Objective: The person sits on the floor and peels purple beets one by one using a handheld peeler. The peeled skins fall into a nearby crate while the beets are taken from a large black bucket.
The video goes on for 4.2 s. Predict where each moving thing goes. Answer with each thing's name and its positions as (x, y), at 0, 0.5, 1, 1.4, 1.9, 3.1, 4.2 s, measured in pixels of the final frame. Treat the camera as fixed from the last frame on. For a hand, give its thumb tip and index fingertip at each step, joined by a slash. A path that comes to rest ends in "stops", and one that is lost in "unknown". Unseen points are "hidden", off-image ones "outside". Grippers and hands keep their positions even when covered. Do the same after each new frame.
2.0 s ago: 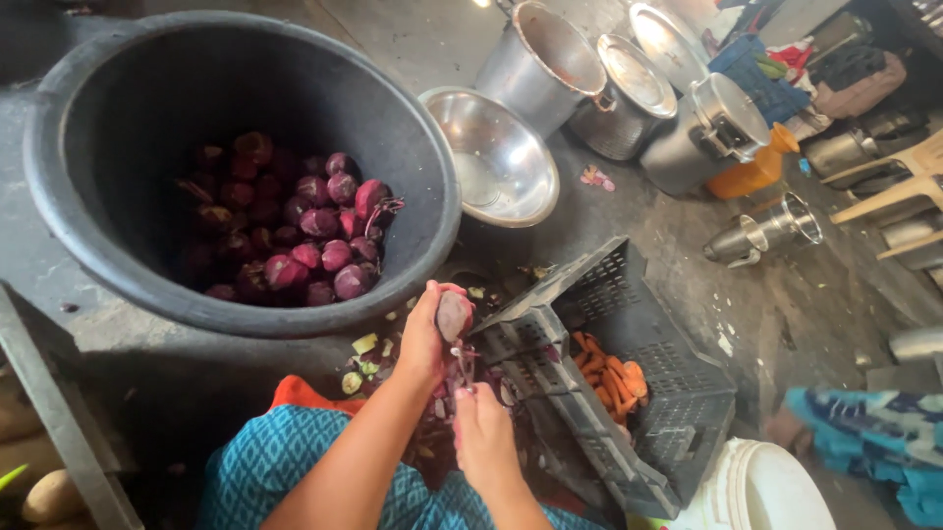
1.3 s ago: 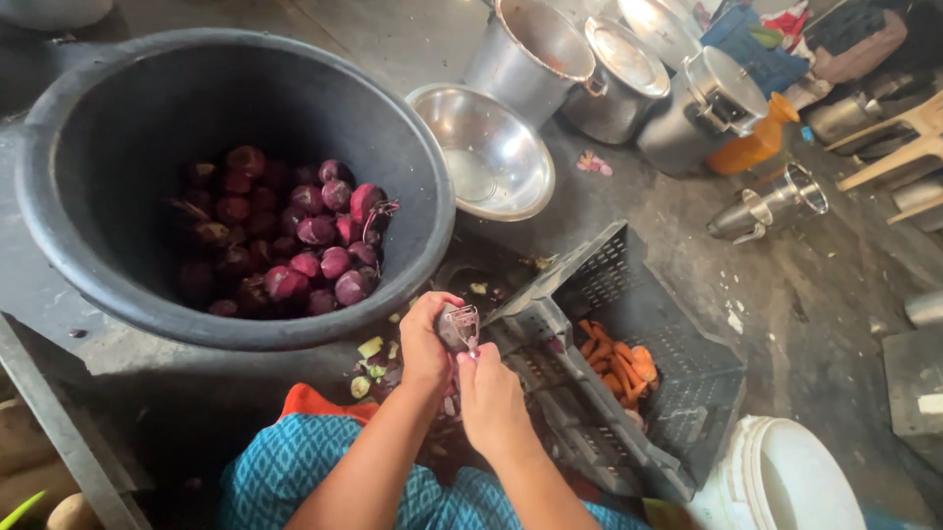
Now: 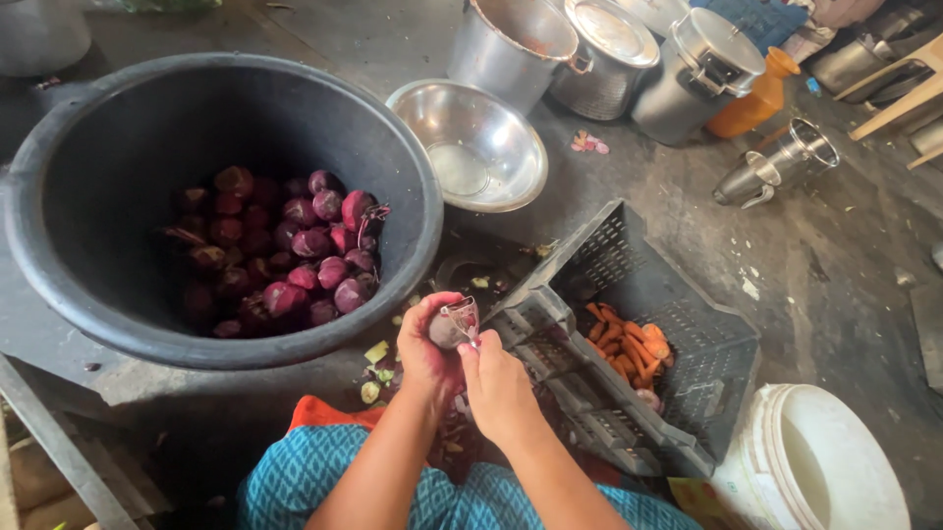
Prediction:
metal handheld peeler: (467, 328) (464, 328) (473, 351) (507, 357) (465, 326) (453, 348) (501, 329)
left hand: (427, 302)/(452, 297) (424, 288)/(454, 294) (415, 291)/(448, 302) (418, 292)/(456, 288) (432, 296)/(449, 295) (414, 291)/(430, 301) (448, 303)/(465, 297)
right hand: (466, 342)/(477, 347) (463, 348)/(474, 354) (470, 375)/(487, 375) (504, 380)/(509, 380) (462, 344)/(473, 351) (455, 370)/(469, 375) (502, 351)/(498, 363)

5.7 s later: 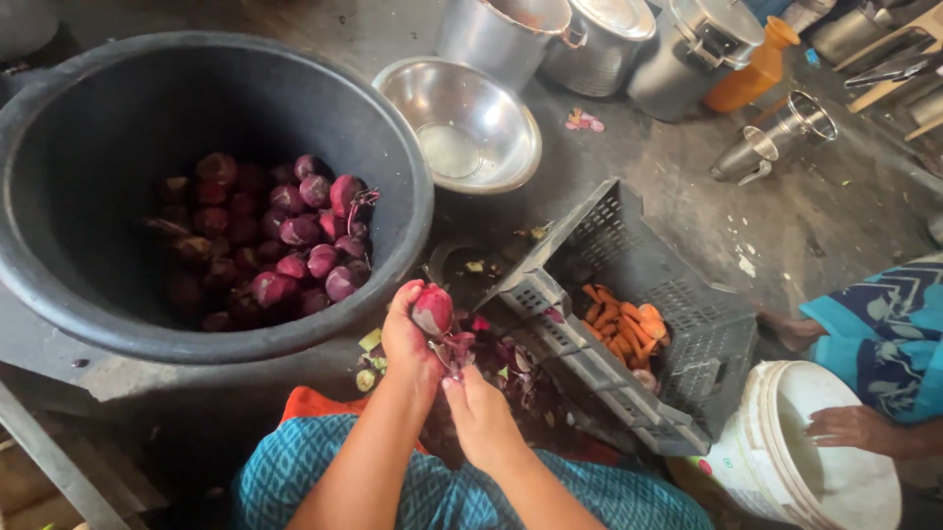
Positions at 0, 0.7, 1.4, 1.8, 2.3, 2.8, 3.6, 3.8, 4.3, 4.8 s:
purple beet: (432, 311) (433, 327) (444, 311) (436, 315) (453, 304) (441, 317) (444, 322) (432, 315) (447, 316) (427, 317)
metal handheld peeler: (449, 361) (457, 342) (506, 346) (454, 336) (502, 339) (458, 327) (466, 333) (450, 368) (476, 319) (445, 369)
left hand: (412, 287)/(414, 281) (417, 289)/(431, 306) (420, 278)/(444, 291) (426, 284)/(437, 294) (436, 273)/(456, 266) (426, 285)/(437, 292) (428, 292)/(436, 296) (417, 291)/(428, 292) (429, 288)/(449, 283) (381, 294)/(419, 291)
right hand: (450, 380)/(450, 377) (453, 360)/(464, 366) (504, 367)/(496, 368) (451, 350)/(459, 350) (499, 360)/(497, 376) (455, 346)/(462, 353) (463, 352)/(471, 359) (447, 382)/(459, 382) (476, 339)/(482, 346) (441, 385)/(448, 384)

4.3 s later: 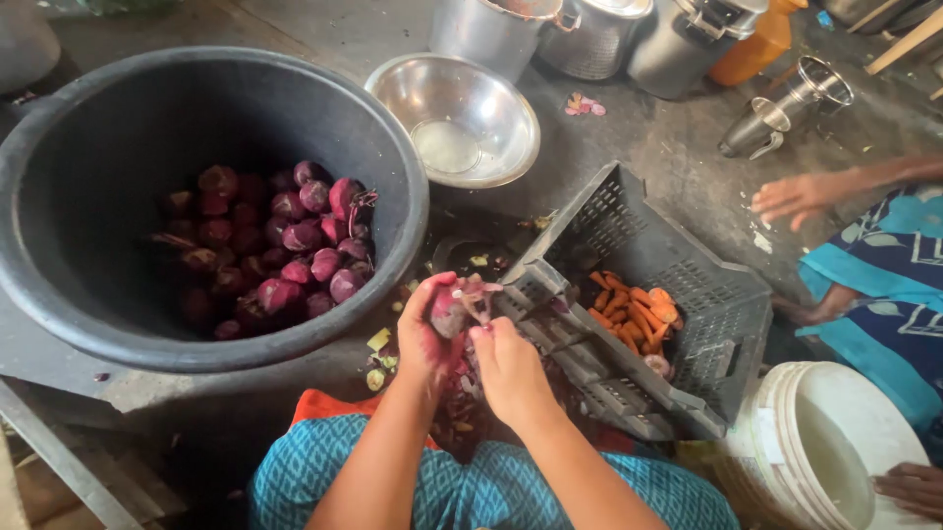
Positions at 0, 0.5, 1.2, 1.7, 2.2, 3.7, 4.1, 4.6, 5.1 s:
purple beet: (449, 311) (431, 312) (441, 320) (450, 312) (429, 315) (467, 329) (464, 327) (464, 320) (451, 323)
metal handheld peeler: (479, 312) (450, 363) (464, 328) (481, 372) (453, 342) (519, 335) (499, 315) (503, 331) (467, 331)
left hand: (430, 284)/(450, 278) (384, 293)/(421, 288) (395, 294)/(437, 301) (429, 298)/(444, 275) (392, 288)/(418, 300) (451, 298)/(455, 280) (421, 281)/(458, 255) (424, 291)/(462, 300) (438, 290)/(437, 274)
right hand: (480, 332)/(486, 339) (448, 380)/(454, 378) (460, 348)/(471, 359) (481, 388)/(478, 411) (456, 360)/(468, 364) (482, 365)/(503, 337) (502, 336)/(495, 337) (506, 349)/(492, 360) (466, 349)/(476, 359)

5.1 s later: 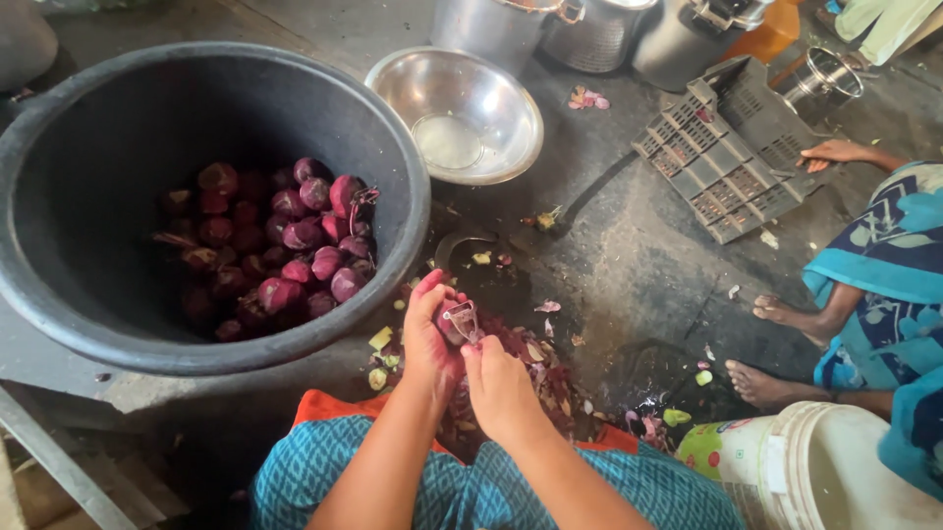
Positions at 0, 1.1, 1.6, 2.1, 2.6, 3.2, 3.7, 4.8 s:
purple beet: (452, 321) (448, 306) (448, 313) (459, 302) (447, 305) (465, 305) (449, 313) (464, 321)
metal handheld peeler: (469, 328) (473, 374) (466, 329) (510, 351) (468, 321) (495, 315) (475, 321) (629, 335)
left hand: (439, 288)/(438, 271) (426, 291)/(433, 264) (432, 284)/(431, 280) (443, 285)/(449, 262) (428, 282)/(421, 262) (447, 294)/(436, 256) (410, 286)/(427, 281) (490, 320)/(475, 314)
right hand: (467, 347)/(478, 357) (473, 390)/(480, 402) (465, 350)/(474, 360) (510, 371)/(506, 385) (465, 342)/(477, 351) (493, 334)/(501, 342) (470, 342)/(476, 348) (642, 356)/(652, 343)

